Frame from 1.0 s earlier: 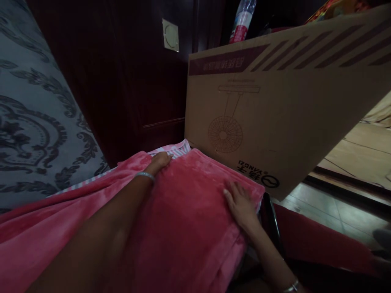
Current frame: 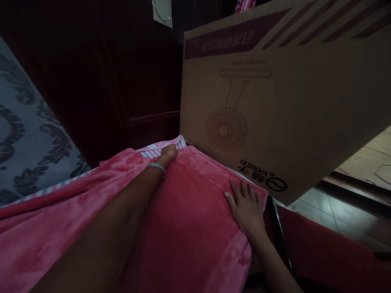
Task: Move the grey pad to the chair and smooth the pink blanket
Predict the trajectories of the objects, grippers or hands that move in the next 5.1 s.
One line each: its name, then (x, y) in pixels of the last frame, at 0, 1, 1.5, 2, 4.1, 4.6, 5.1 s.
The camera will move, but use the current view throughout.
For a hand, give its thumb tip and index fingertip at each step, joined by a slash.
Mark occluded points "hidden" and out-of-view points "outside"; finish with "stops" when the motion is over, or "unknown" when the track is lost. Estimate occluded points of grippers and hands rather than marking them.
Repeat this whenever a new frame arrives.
pink fleece blanket: (128, 232) outside outside outside outside outside outside
left hand: (181, 149)/(178, 149) (134, 212)/(138, 190) outside unknown

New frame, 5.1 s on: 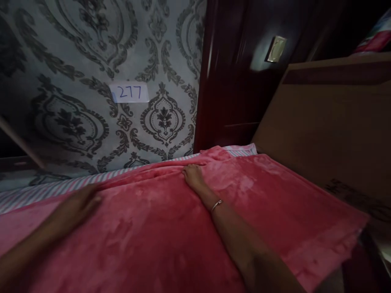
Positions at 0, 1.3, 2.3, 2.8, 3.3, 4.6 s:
pink fleece blanket: (177, 228) (166, 258) (171, 281) (150, 269) (142, 286) (164, 240)
right hand: (183, 171)/(182, 172) (171, 237)/(167, 215) (212, 278)/(202, 250) outside/(227, 287) outside (257, 242)/(252, 220)

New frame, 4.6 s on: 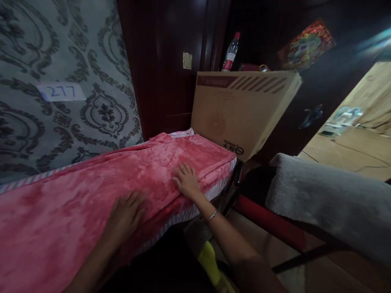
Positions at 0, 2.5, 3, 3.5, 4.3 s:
pink fleece blanket: (113, 191) (113, 209) (113, 205) (125, 198) (109, 212)

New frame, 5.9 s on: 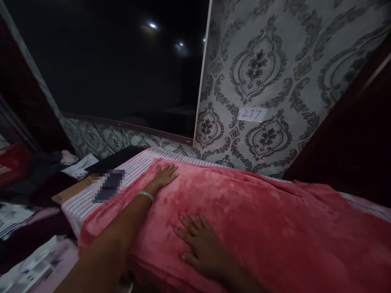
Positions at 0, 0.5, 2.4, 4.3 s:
pink fleece blanket: (250, 224) (249, 223) (241, 234) (240, 225)
left hand: (177, 174)/(177, 167) (188, 172)/(187, 166) (179, 163)/(173, 161) unknown
right hand: (181, 260)/(174, 230) (181, 259)/(175, 228) (263, 205)/(266, 196) (287, 204)/(286, 194)

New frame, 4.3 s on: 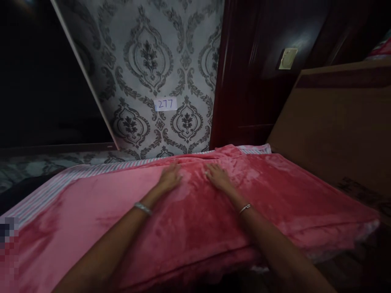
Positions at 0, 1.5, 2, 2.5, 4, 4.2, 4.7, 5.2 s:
pink fleece blanket: (180, 208) (197, 212) (193, 206) (192, 213) (200, 186) (200, 185) (201, 184) (202, 188)
right hand: (206, 173)/(206, 166) (224, 178)/(223, 172) unknown

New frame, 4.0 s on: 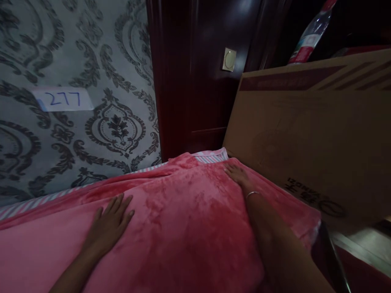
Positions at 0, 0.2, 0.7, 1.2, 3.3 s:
pink fleece blanket: (144, 228) (144, 227) (141, 227) (144, 233) outside
right hand: (225, 169)/(224, 165) (232, 168)/(233, 165) (233, 189)/(231, 179) unknown

